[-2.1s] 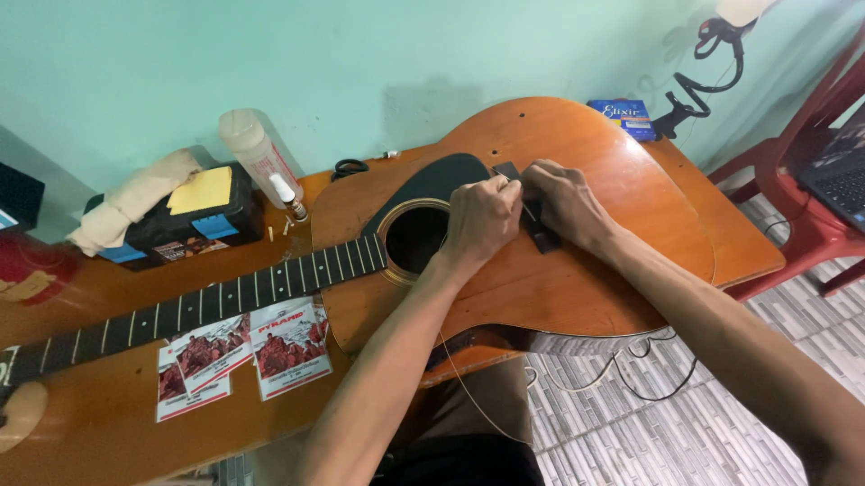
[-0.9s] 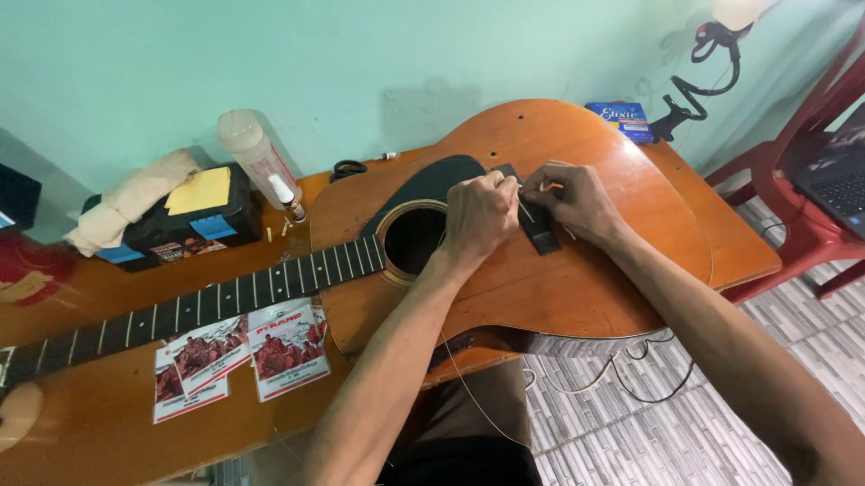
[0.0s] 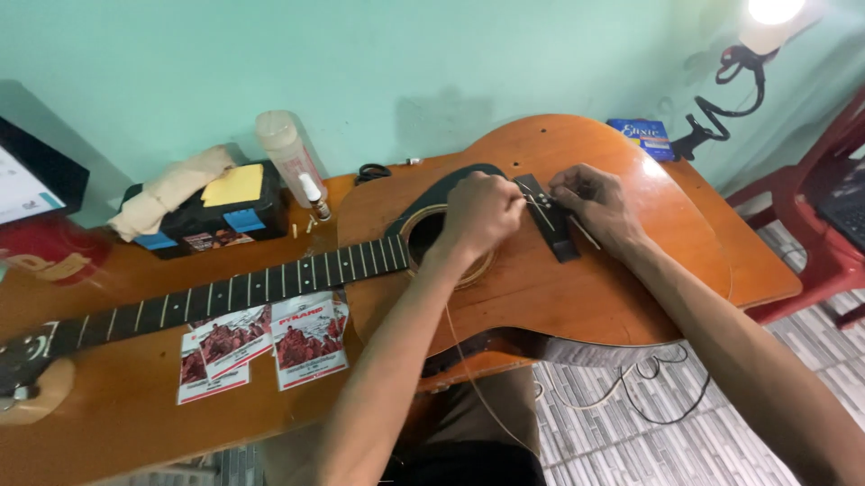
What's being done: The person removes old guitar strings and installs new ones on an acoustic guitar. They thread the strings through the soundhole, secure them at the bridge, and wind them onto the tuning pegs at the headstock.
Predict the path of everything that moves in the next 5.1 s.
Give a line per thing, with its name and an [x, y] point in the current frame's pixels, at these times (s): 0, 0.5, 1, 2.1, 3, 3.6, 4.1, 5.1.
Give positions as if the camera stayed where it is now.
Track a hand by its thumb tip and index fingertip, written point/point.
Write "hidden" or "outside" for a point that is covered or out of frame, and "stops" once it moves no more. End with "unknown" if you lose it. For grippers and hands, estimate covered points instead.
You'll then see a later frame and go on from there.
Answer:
thin bronze guitar string: [457, 346] [364, 202] [296, 213] [273, 248] [370, 235] stops
red and white Pyramid string packet: [234, 340] [234, 340] [234, 340] [234, 340] [234, 340] [220, 328] [219, 332] [255, 322]
left hand: [518, 206]/[517, 215] [358, 264]/[345, 191] [269, 210]/[269, 209] [219, 253]/[232, 248] [235, 356]/[239, 345] [224, 363]/[203, 319] [230, 351]/[224, 327] [250, 331]/[241, 327]
right hand: [553, 192]/[552, 182] [555, 196]/[553, 195] [555, 197]/[555, 196] [555, 192]/[554, 210] [385, 286]/[380, 285] [395, 282]/[384, 282] [394, 282]/[386, 283] [388, 283]/[384, 285]

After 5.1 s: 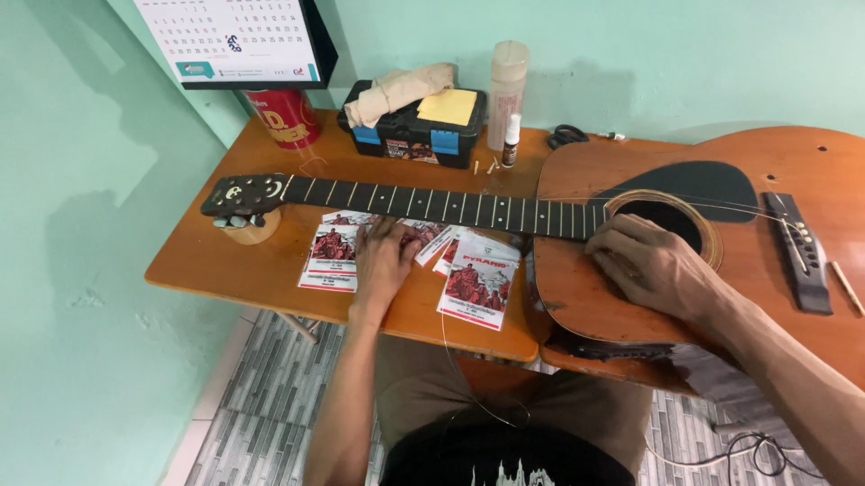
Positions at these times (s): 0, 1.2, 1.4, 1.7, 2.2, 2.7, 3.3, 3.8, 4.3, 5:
red and white Pyramid string packet: [423, 239] [414, 240] [523, 227] [605, 239] [614, 242] [614, 235] [566, 228] [432, 249] [381, 259] [392, 265]
coiled bronze guitar string: hidden hidden hidden hidden hidden hidden [621, 222] [641, 243] [612, 247] [614, 196]
left hand: [419, 245]/[412, 238] [414, 260]/[417, 249] [514, 256]/[514, 230] [586, 261]/[566, 168] [581, 253]/[534, 175] [569, 246]/[581, 221] [524, 241]/[528, 240] [406, 267]/[422, 254] [376, 283]/[375, 251] [591, 200]/[610, 202]
right hand: [598, 253]/[590, 253] [599, 255]/[593, 247] [604, 256]/[597, 242] [600, 260]/[595, 252] [617, 271]/[608, 231] [612, 241]/[621, 230] [629, 234]/[637, 230] [638, 220]/[641, 224] [620, 228]/[636, 236] [666, 196]/[647, 197]

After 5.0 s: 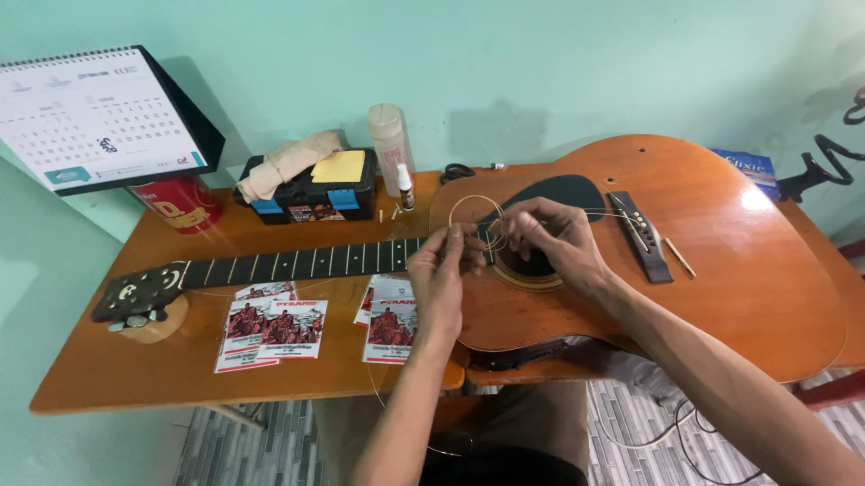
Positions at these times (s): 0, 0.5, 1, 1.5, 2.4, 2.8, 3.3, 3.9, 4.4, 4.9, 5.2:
coiled bronze guitar string: [476, 223] [489, 252] [491, 243] [485, 241] [489, 248] [486, 245] [490, 239] [476, 236] [490, 248] [488, 248] [466, 246]
left hand: [457, 230]/[475, 228] [466, 239]/[477, 230] [464, 243]/[473, 240] [458, 243]/[471, 240] [460, 245]/[474, 237] [456, 246]/[469, 237] [459, 242]/[475, 236] [460, 244]/[473, 238] [475, 261]/[493, 255] [463, 279]/[483, 251] [429, 254]/[475, 237]
right hand: [514, 214]/[502, 218] [499, 232]/[499, 231] [502, 222]/[504, 216] [512, 222]/[504, 227] [510, 217]/[499, 230] [521, 200]/[508, 228] [501, 235]/[492, 229] [496, 251]/[498, 179] [500, 238]/[482, 230] [532, 237]/[503, 226] [529, 249]/[490, 201]

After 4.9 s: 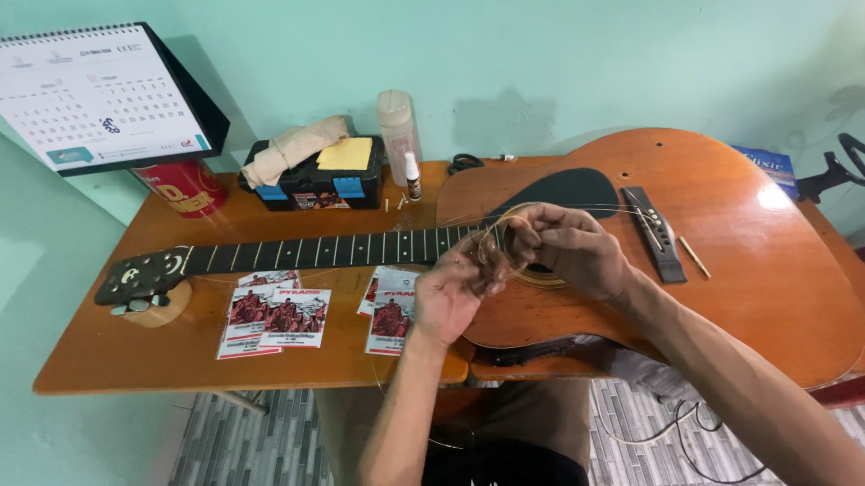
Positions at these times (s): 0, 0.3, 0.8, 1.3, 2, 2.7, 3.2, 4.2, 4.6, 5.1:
coiled bronze guitar string: [497, 243] [476, 240] [504, 243] [493, 223] [507, 243] [499, 228] [505, 250] [519, 252] [557, 299] [577, 337]
left hand: [471, 274]/[492, 245] [437, 247]/[485, 231] [488, 250]/[493, 234] [477, 248]/[474, 215] [461, 261]/[494, 240] [437, 250]/[458, 208] [445, 238]/[453, 209] [405, 227]/[308, 208] [504, 234]/[517, 213] [394, 225]/[409, 222]
right hand: [544, 232]/[514, 221] [541, 245]/[501, 194] [536, 231]/[514, 208] [541, 229]/[531, 170] [586, 223]/[524, 171] [565, 208]/[546, 159] [563, 188]/[544, 177] [574, 181]/[539, 208] [553, 196]/[524, 231] [556, 188]/[520, 200]

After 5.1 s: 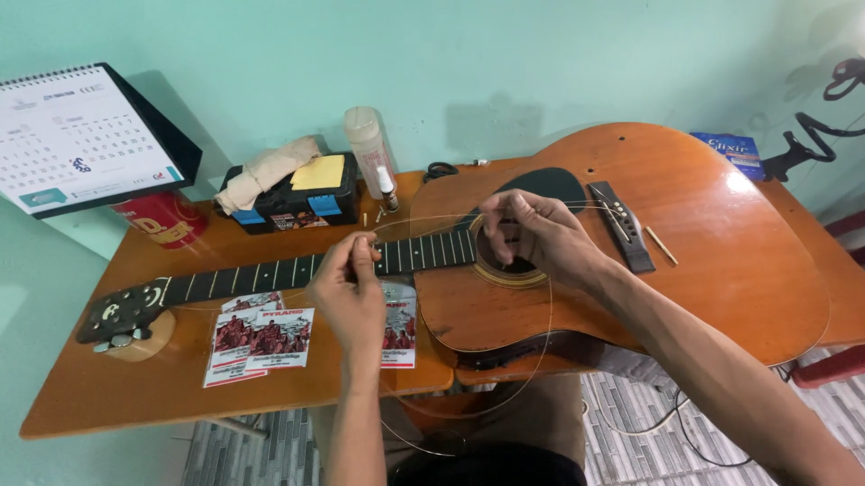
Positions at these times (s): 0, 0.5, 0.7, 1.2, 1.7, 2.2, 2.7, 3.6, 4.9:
coiled bronze guitar string: [546, 337] [550, 358] [544, 366] [541, 370] [546, 380] [544, 379] [546, 380] [547, 382] [544, 387]
left hand: [360, 242]/[375, 238] [457, 233]/[442, 206] [471, 224]/[478, 214] [465, 235]/[470, 234] [457, 243]/[460, 239] [455, 243]/[461, 236] [466, 245]/[469, 242] [457, 248]/[464, 248] [453, 249]/[460, 248]
right hand: [513, 194]/[481, 208] [507, 200]/[485, 212] [500, 208]/[482, 222] [485, 230]/[472, 223] [471, 247]/[459, 246] [477, 236]/[461, 233] [480, 238]/[470, 237] [471, 243]/[466, 242] [478, 247]/[469, 244]

